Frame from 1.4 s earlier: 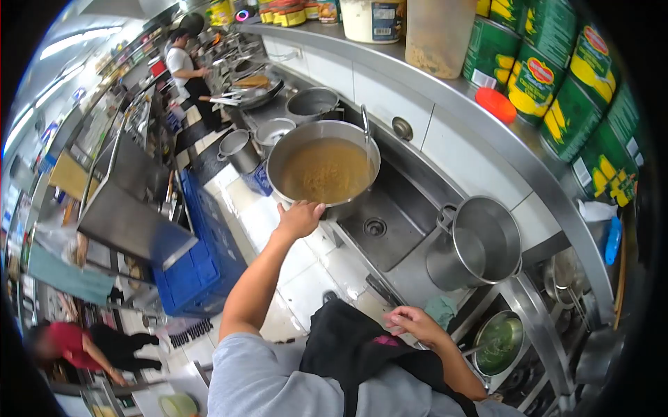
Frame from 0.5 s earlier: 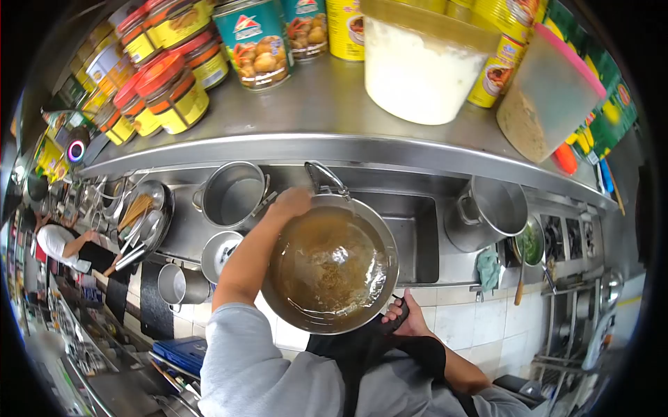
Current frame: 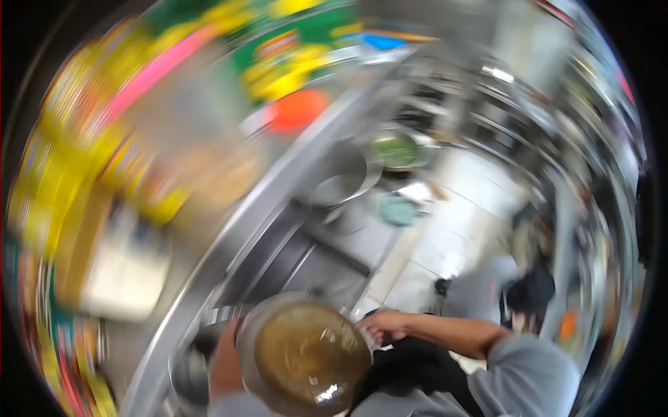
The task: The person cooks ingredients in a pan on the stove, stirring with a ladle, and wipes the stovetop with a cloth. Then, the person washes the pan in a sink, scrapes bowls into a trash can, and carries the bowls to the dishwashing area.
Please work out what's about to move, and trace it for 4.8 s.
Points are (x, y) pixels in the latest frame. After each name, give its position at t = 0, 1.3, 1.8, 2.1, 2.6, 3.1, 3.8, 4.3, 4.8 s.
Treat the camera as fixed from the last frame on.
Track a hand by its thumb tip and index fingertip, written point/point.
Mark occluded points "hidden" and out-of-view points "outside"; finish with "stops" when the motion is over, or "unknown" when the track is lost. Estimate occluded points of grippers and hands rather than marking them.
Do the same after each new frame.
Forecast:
wide two-handled steel pot of broth: (305, 354) (327, 353) (423, 278) (472, 223) (521, 150) (518, 120) (474, 84) (445, 78) (438, 88)
left hand: (247, 317)/(247, 313) (230, 365)/(233, 360) unknown
right hand: (357, 322)/(369, 326) (389, 291)/(397, 304) unknown

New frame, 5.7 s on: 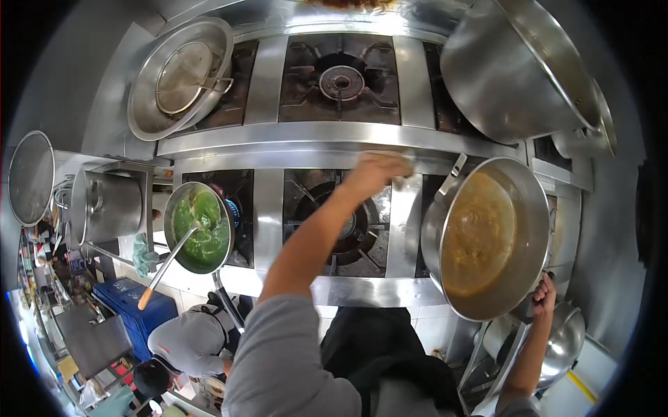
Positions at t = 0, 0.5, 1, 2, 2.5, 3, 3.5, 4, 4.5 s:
wide two-handled steel pot of broth: (488, 239) (492, 244) (493, 245) (492, 245) (496, 249) (492, 261) (469, 262) stops
brown wiping cloth: (392, 165) (269, 271) (290, 157) (368, 157) (409, 176) (257, 275) (401, 302) (402, 295) (402, 295)
metal ladle with wooden handle: (174, 253) (174, 253) (174, 253) (174, 253) (174, 253) (174, 253) (174, 253) (174, 253) (193, 263)
left hand: (392, 174)/(409, 171) (284, 279)/(284, 267) (291, 171)/(291, 162) (374, 160)/(372, 153) (418, 189)/(418, 179) (275, 287)/(267, 282) (377, 350)/(370, 339) (209, 352)/(213, 349) (168, 297)/(173, 298)
right hand: (546, 271)/(547, 280) (547, 270)/(547, 281) (546, 269)/(547, 279) (547, 269)/(548, 279) (547, 270)/(547, 277) (550, 261)/(549, 267) (468, 307)/(465, 310) (247, 293)/(247, 295) (233, 264)/(232, 266)

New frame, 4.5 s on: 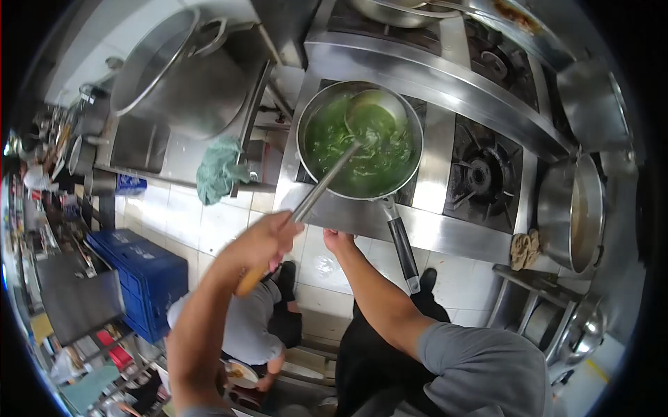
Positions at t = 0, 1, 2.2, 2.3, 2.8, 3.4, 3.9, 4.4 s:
black-handled saucepan: (360, 140) (369, 151) outside outside outside outside outside outside
metal ladle with wooden handle: (322, 188) (338, 244) outside outside outside outside outside outside
left hand: (302, 226)/(299, 231) (327, 304)/(321, 285) outside outside outside outside outside outside
right hand: (343, 209)/(341, 211) (428, 260)/(434, 251) outside outside outside outside outside outside

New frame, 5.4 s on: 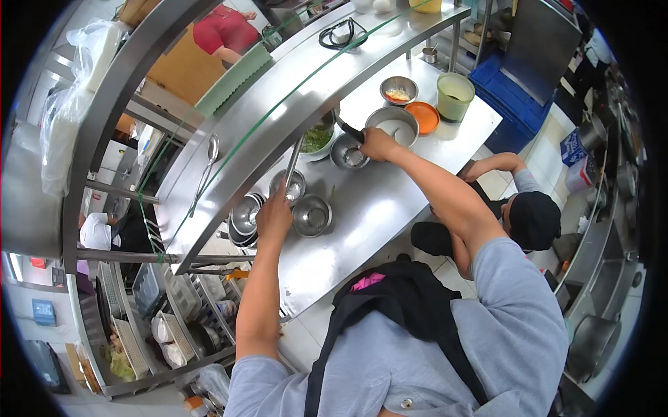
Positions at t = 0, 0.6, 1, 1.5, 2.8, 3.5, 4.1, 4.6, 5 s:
black-handled saucepan: (319, 118) (320, 120) (321, 121) (321, 135) (574, 306) (616, 266) (606, 274) (605, 270) (601, 268)
metal ladle with wooden handle: (292, 167) (285, 171) (280, 169) (285, 210) (569, 316) (618, 255) (617, 250) (615, 243) (610, 244)
left hand: (287, 199)/(282, 178) (282, 201)/(275, 181) (278, 186)/(272, 167) (276, 254)/(271, 234) (546, 325)/(554, 314) (611, 252)/(613, 248) (615, 234)/(616, 237) (615, 233)/(615, 237) (609, 235)/(609, 237)
right hand: (363, 144)/(366, 140) (363, 148)/(364, 143) (362, 152)/(362, 146) (351, 215)/(358, 215) (540, 367)/(540, 369) (608, 277)/(607, 284) (604, 272)/(603, 279) (607, 254)/(606, 259) (604, 260)/(603, 262)

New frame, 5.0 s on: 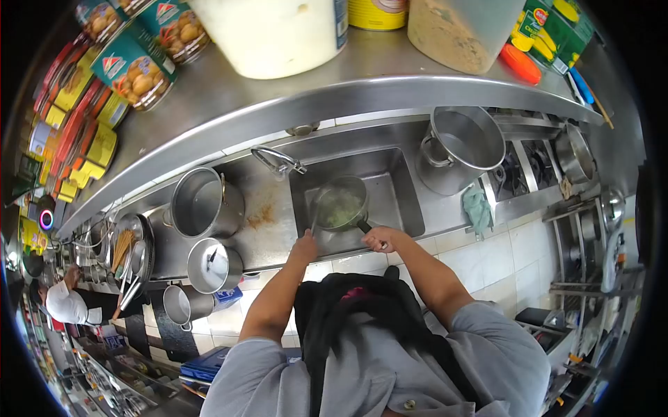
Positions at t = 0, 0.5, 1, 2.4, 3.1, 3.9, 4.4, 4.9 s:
metal ladle with wooden handle: (314, 224) (336, 232) (338, 225) (340, 213) (330, 184) (369, 247) (332, 239) (312, 238)
bamboo wok brush: (122, 248) (122, 248) (122, 248) (122, 248) (122, 248) (122, 248) (122, 246) (108, 277)
left hand: (313, 240)/(309, 233) (332, 249)/(326, 242) (333, 244)/(326, 238) (327, 212)/(336, 215) (232, 235)/(230, 223) (156, 301)/(156, 297) (115, 259)/(111, 255) (119, 293)/(113, 292)
right hand: (362, 230)/(371, 233) (372, 219)/(387, 232) (379, 216)/(398, 229) (342, 208)/(334, 217) (329, 173)/(326, 175) (346, 227)/(348, 231) (331, 236)/(330, 243) (316, 235)/(314, 244)

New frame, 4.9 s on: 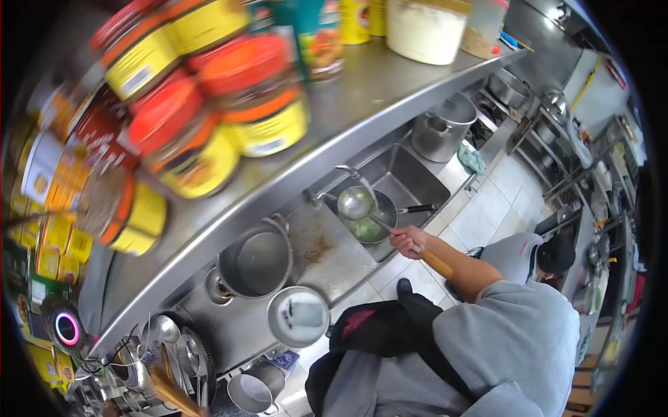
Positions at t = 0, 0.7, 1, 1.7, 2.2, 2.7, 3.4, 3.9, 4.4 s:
metal ladle with wooden handle: (390, 230) (419, 223) (414, 221) (417, 217) (420, 205) (420, 205) (423, 200) (419, 208) (415, 202)
bamboo wok brush: (172, 392) (379, 212) (368, 205) (378, 207) (381, 211) (365, 211) (377, 202) (375, 205) (347, 205)
left hand: (198, 404)/(186, 407) (379, 220)/(378, 208) (376, 215)/(375, 200) (376, 216)/(376, 200) (384, 220)/(378, 210) (378, 219)/(368, 207) (376, 206)/(369, 193) (371, 216)/(371, 201) (359, 214)/(345, 200)
right hand: (391, 226)/(396, 232) (413, 220)/(420, 226) (408, 216)/(416, 221) (409, 215)/(417, 218) (415, 210)/(425, 208) (421, 211)/(428, 209) (426, 202)/(432, 201) (420, 213)/(423, 213) (430, 213)/(429, 206)

